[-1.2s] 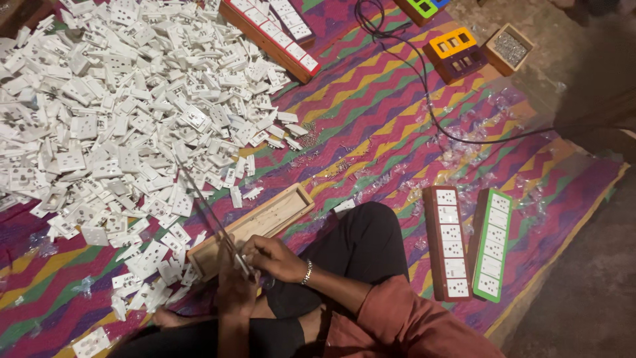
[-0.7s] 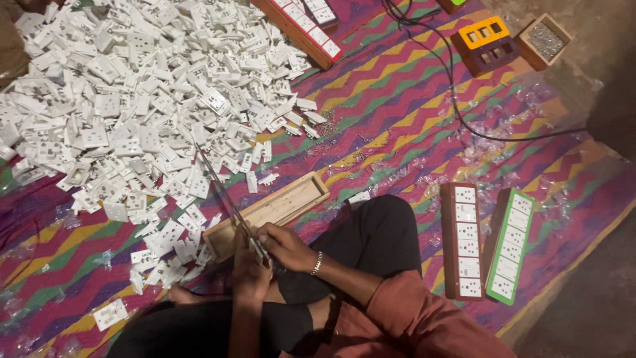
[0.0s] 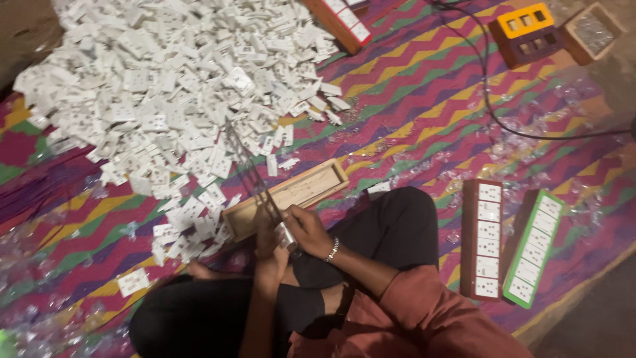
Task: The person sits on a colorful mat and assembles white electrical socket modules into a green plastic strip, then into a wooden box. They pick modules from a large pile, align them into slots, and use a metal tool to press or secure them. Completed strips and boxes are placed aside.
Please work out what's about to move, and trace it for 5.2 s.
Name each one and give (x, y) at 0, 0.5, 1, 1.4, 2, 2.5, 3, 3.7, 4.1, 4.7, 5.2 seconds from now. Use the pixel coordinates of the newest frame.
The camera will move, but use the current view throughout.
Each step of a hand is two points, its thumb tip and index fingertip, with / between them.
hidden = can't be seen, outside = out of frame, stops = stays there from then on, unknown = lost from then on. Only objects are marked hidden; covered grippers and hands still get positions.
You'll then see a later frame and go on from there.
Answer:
purple slotted faceplate: (256, 181) (260, 163) (274, 171) (228, 186) (254, 178) (282, 171) (281, 173) (285, 175) (326, 172) (329, 183) (288, 180)
white square socket module: (284, 235) (270, 236) (263, 234) (242, 229) (253, 223) (273, 223) (276, 221) (271, 221) (287, 224) (294, 226) (273, 224)
narrow white switch module: hidden hidden hidden hidden (294, 141) (291, 194) (283, 197) (298, 184) (304, 210) (297, 216) (276, 207)
left hand: (280, 230)/(280, 212) (286, 221)/(242, 204) (281, 232)/(241, 204) (258, 217)/(216, 214) (269, 216)/(227, 205) (288, 222)/(251, 201) (290, 216)/(251, 200) (293, 217)/(247, 198) (305, 227)/(277, 197) (310, 231)/(288, 197) (290, 221)/(256, 200)
right hand: (285, 218)/(285, 225) (293, 232)/(290, 223) (321, 194)/(326, 187) (295, 167)/(296, 155) (294, 140)/(294, 140) (301, 202)/(301, 193) (290, 204)/(292, 200) (304, 187)/(304, 177) (306, 208)/(302, 197) (301, 212)/(288, 203) (341, 160)/(339, 154)

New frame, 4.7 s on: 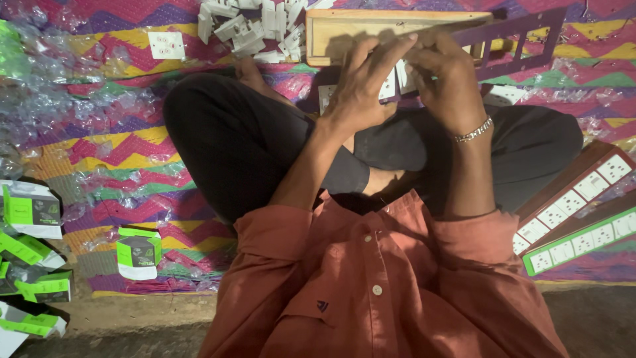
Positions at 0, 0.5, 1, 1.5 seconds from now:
purple slotted faceplate: (477, 52) (425, 13) outside outside
white square socket module: (387, 85) (366, 67) (340, 47) (355, 58)
narrow white switch module: (403, 75) (383, 46) (352, 23) (370, 35)
left hand: (395, 101)/(409, 41) (384, 75)/(368, 19) (367, 49)/(340, 12) (382, 61)/(354, 18)
right hand: (409, 71)/(405, 49) (518, 24)/(523, 14) (501, 28)/(510, 21) (478, 30)/(490, 19)

